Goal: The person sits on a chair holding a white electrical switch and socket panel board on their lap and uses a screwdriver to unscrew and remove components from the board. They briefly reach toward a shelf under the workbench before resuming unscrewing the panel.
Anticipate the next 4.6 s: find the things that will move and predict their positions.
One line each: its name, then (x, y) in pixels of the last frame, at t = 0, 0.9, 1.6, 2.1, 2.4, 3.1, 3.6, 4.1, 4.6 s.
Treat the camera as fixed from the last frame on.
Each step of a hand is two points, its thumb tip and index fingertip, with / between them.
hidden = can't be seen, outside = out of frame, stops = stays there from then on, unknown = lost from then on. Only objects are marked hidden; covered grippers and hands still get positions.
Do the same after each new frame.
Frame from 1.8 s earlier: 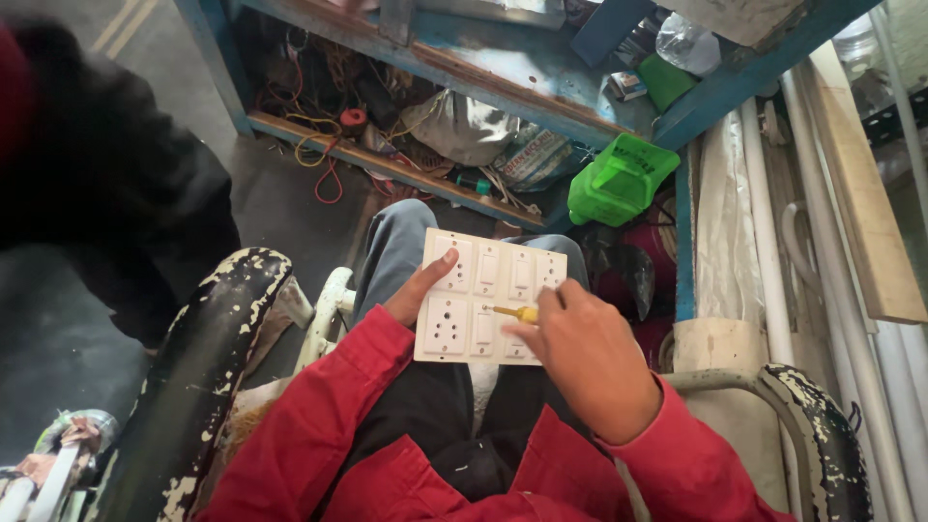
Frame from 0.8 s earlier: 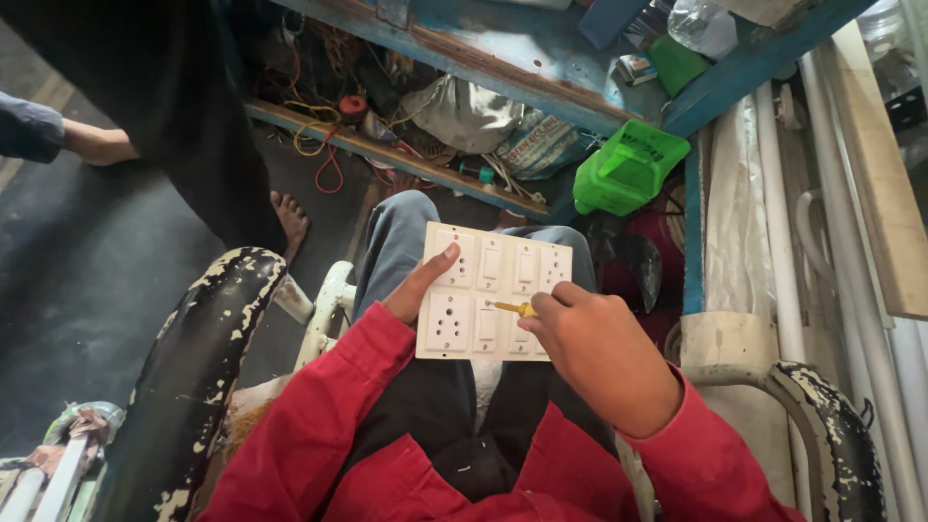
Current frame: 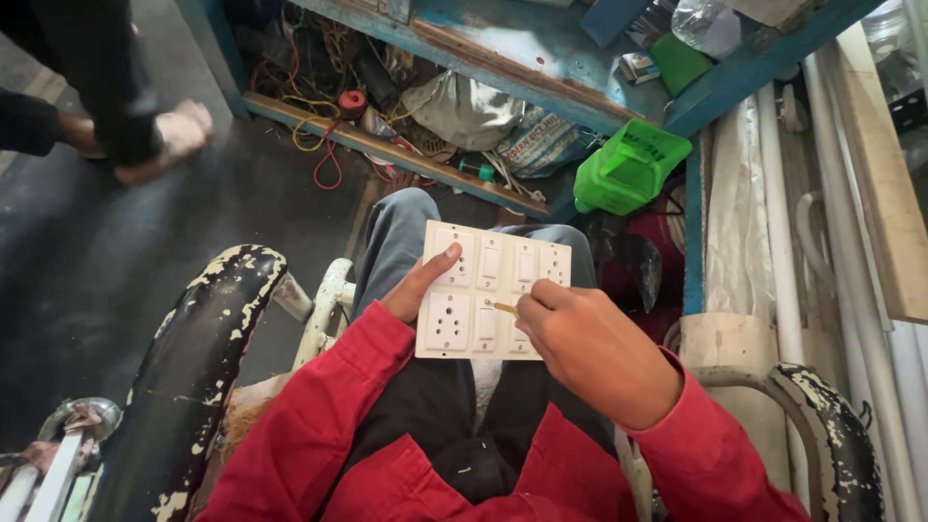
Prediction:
right hand: (521, 332)/(525, 324) (524, 320)/(540, 308) (533, 323)/(540, 313) (529, 324)/(537, 313) (524, 325)/(545, 322) (532, 327)/(527, 317) (526, 329)/(531, 318) (525, 320)/(544, 320) (528, 328)/(533, 322)

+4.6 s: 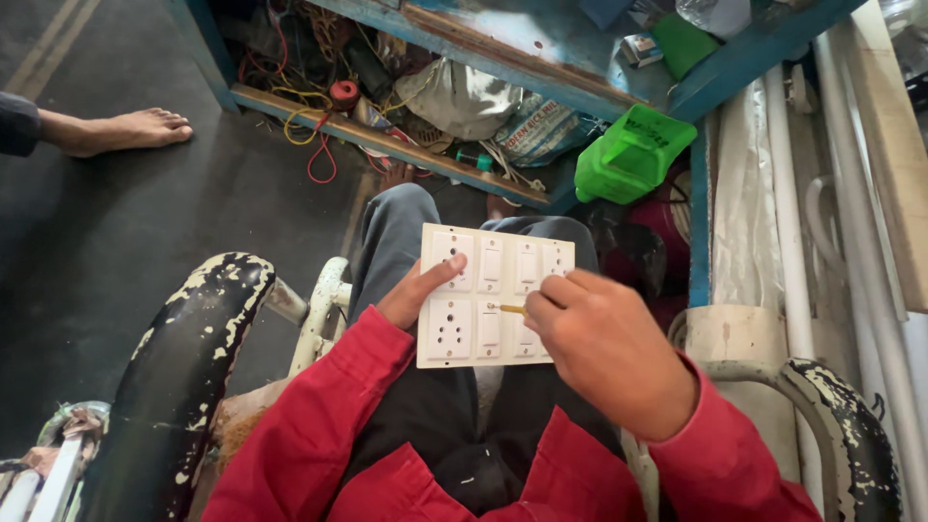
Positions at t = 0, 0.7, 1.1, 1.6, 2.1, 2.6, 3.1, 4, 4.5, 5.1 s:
white switch and socket panel: (496, 296) (503, 298) (530, 359) (544, 377) (538, 367) (536, 377) (532, 374) (532, 379) (533, 378) (549, 347)
yellow screwdriver: (523, 310) (609, 296) (612, 346) (644, 343) (634, 339) (617, 347) (586, 350) (599, 354) (598, 355) (616, 329)
left hand: (461, 257)/(484, 250) (469, 303)/(491, 253) (456, 302)/(504, 310) (514, 304)/(571, 324) (530, 315)/(572, 326) (527, 350)/(555, 356) (530, 337)/(557, 335) (516, 348)/(546, 348) (514, 363)/(542, 357) (510, 308)/(534, 299)
right hand: (528, 326)/(533, 320) (608, 303)/(608, 280) (602, 351)/(614, 334) (631, 345)/(638, 342) (624, 343)/(632, 338) (612, 354)/(626, 344) (580, 359)/(595, 348) (593, 355)/(603, 353) (589, 357)/(599, 353) (607, 334)/(619, 330)

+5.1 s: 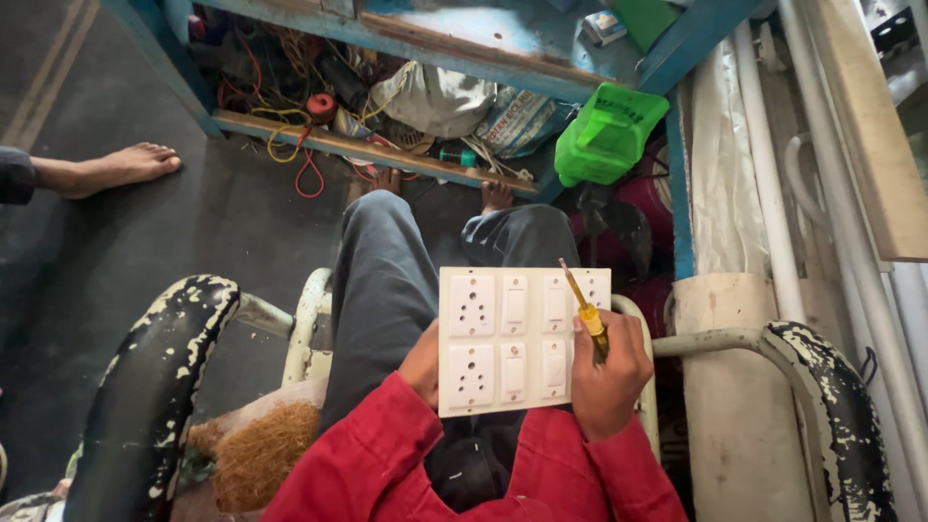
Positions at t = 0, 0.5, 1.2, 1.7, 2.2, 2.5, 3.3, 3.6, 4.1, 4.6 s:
white switch and socket panel: (526, 339) (517, 306) (513, 314) (528, 294) (539, 281) (507, 280) (512, 308) (506, 299) (499, 294) (476, 275)
yellow screwdriver: (589, 315) (586, 276) (590, 283) (584, 281) (579, 280) (576, 279) (592, 296) (571, 368) (552, 382) (517, 324)
left hand: (485, 305)/(510, 293) (470, 284)/(487, 281) (458, 96)/(442, 94) outside outside (409, 208)/(440, 223) (469, 282)/(491, 278) (453, 269)/(475, 263) (450, 276)/(470, 255) (434, 294)/(467, 266)
right hand: (580, 321)/(591, 316) (576, 283)/(584, 286) (580, 292)/(589, 294) unknown

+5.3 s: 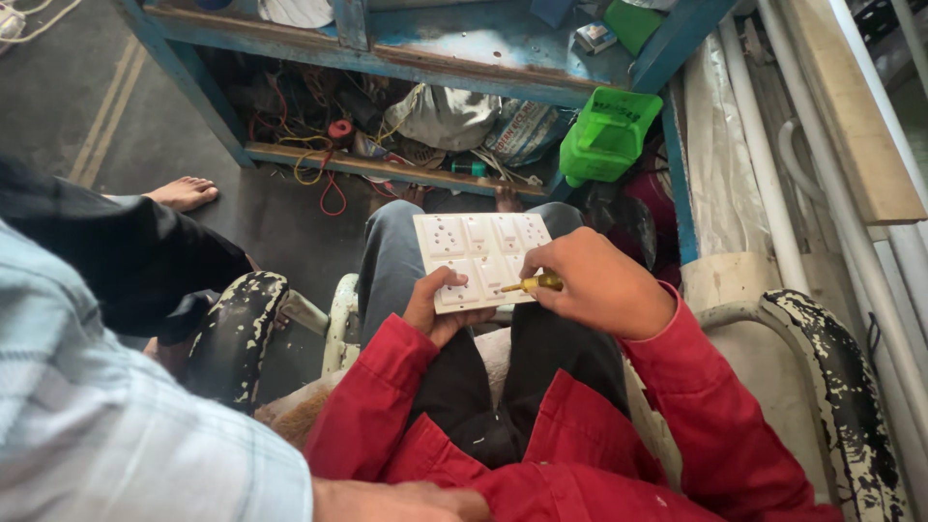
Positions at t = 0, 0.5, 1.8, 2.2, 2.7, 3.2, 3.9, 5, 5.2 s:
white switch and socket panel: (487, 261) (484, 260) (480, 257) (470, 252) (472, 251) (467, 241) (484, 248) stops
yellow screwdriver: (532, 284) (519, 286) (505, 286) (495, 281) hidden hidden (510, 280) (525, 283) (530, 284)
left hand: (458, 278)/(483, 261) (459, 279)/(483, 265) (449, 272)/(469, 255) (438, 263)/(466, 252) (443, 271)/(461, 251) (451, 279)/(464, 251) stops
right hand: (534, 293)/(528, 278) (521, 291)/(524, 273) (510, 293)/(515, 285) (497, 283)/(510, 284) (509, 303)/(487, 272) (522, 299)/(525, 277) (516, 279)/(537, 283) (527, 293)/(542, 281) (538, 296)/(543, 278)

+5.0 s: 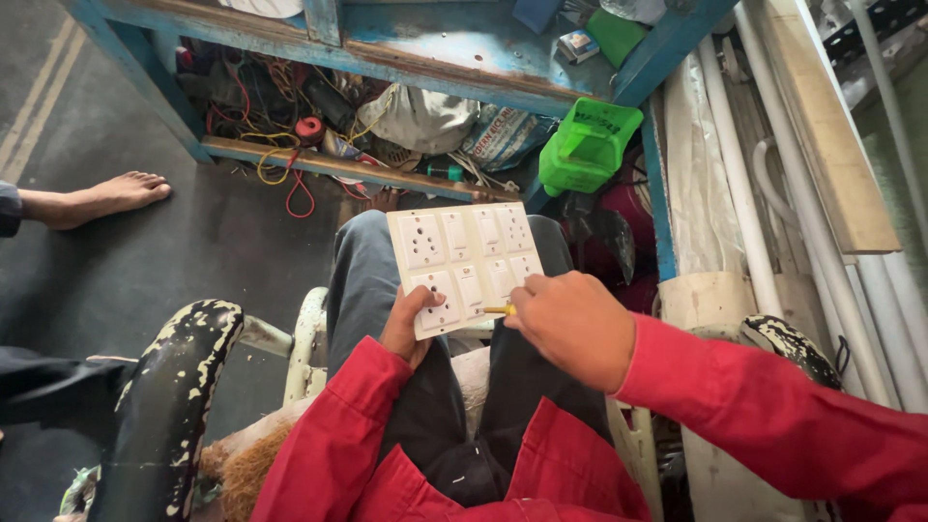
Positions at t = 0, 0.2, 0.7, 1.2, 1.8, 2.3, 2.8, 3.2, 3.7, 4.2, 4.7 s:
left hand: (435, 298)/(445, 268) (435, 300)/(447, 267) (437, 303)/(451, 271) (434, 305)/(440, 273) (433, 304)/(442, 275) (436, 308)/(447, 272) (440, 311)/(455, 271) (443, 314)/(461, 273) (440, 309)/(451, 269) (445, 311)/(464, 274) (441, 311)/(459, 273)
right hand: (511, 322)/(527, 309) (523, 326)/(528, 306) (504, 347)/(518, 313) (512, 327)/(523, 316) (513, 331)/(510, 302) (508, 336)/(516, 319) (514, 331)/(518, 314) (525, 337)/(505, 319) (501, 330)/(518, 304) (506, 320)/(527, 314) (510, 329)/(514, 320)

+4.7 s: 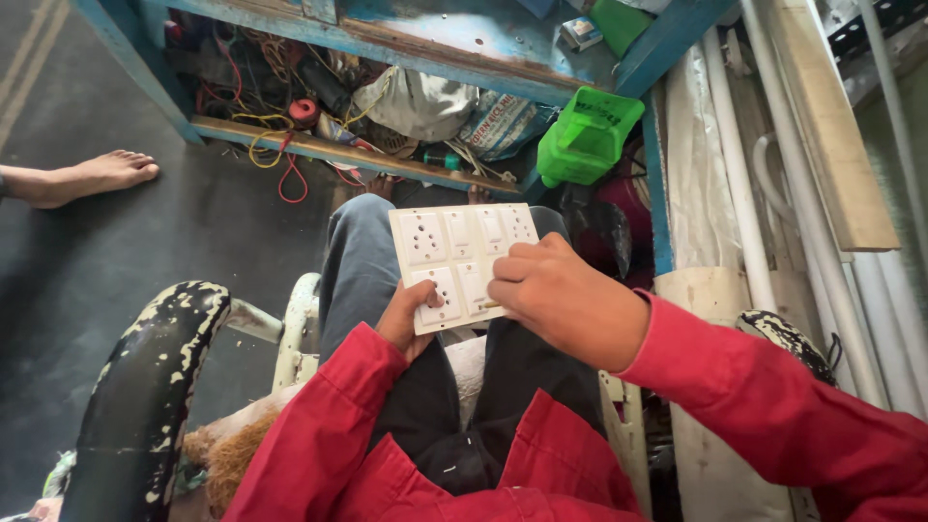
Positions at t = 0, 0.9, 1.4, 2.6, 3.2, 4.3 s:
white switch and socket panel: (471, 265) (473, 266) (476, 265) (549, 260) (541, 259) (550, 237)
yellow screwdriver: (493, 304) (512, 299) (561, 226) (689, 262) (681, 261) (683, 240)
left hand: (436, 300)/(455, 261) (436, 300)/(456, 262) (433, 298)/(452, 261) (496, 283)/(529, 284) (514, 322)/(528, 302) (440, 223)/(440, 232)
right hand: (506, 318)/(511, 309) (520, 309)/(510, 291) (587, 239)/(581, 226) (631, 266)/(659, 265) (625, 260)/(655, 261) (627, 242)/(655, 246)

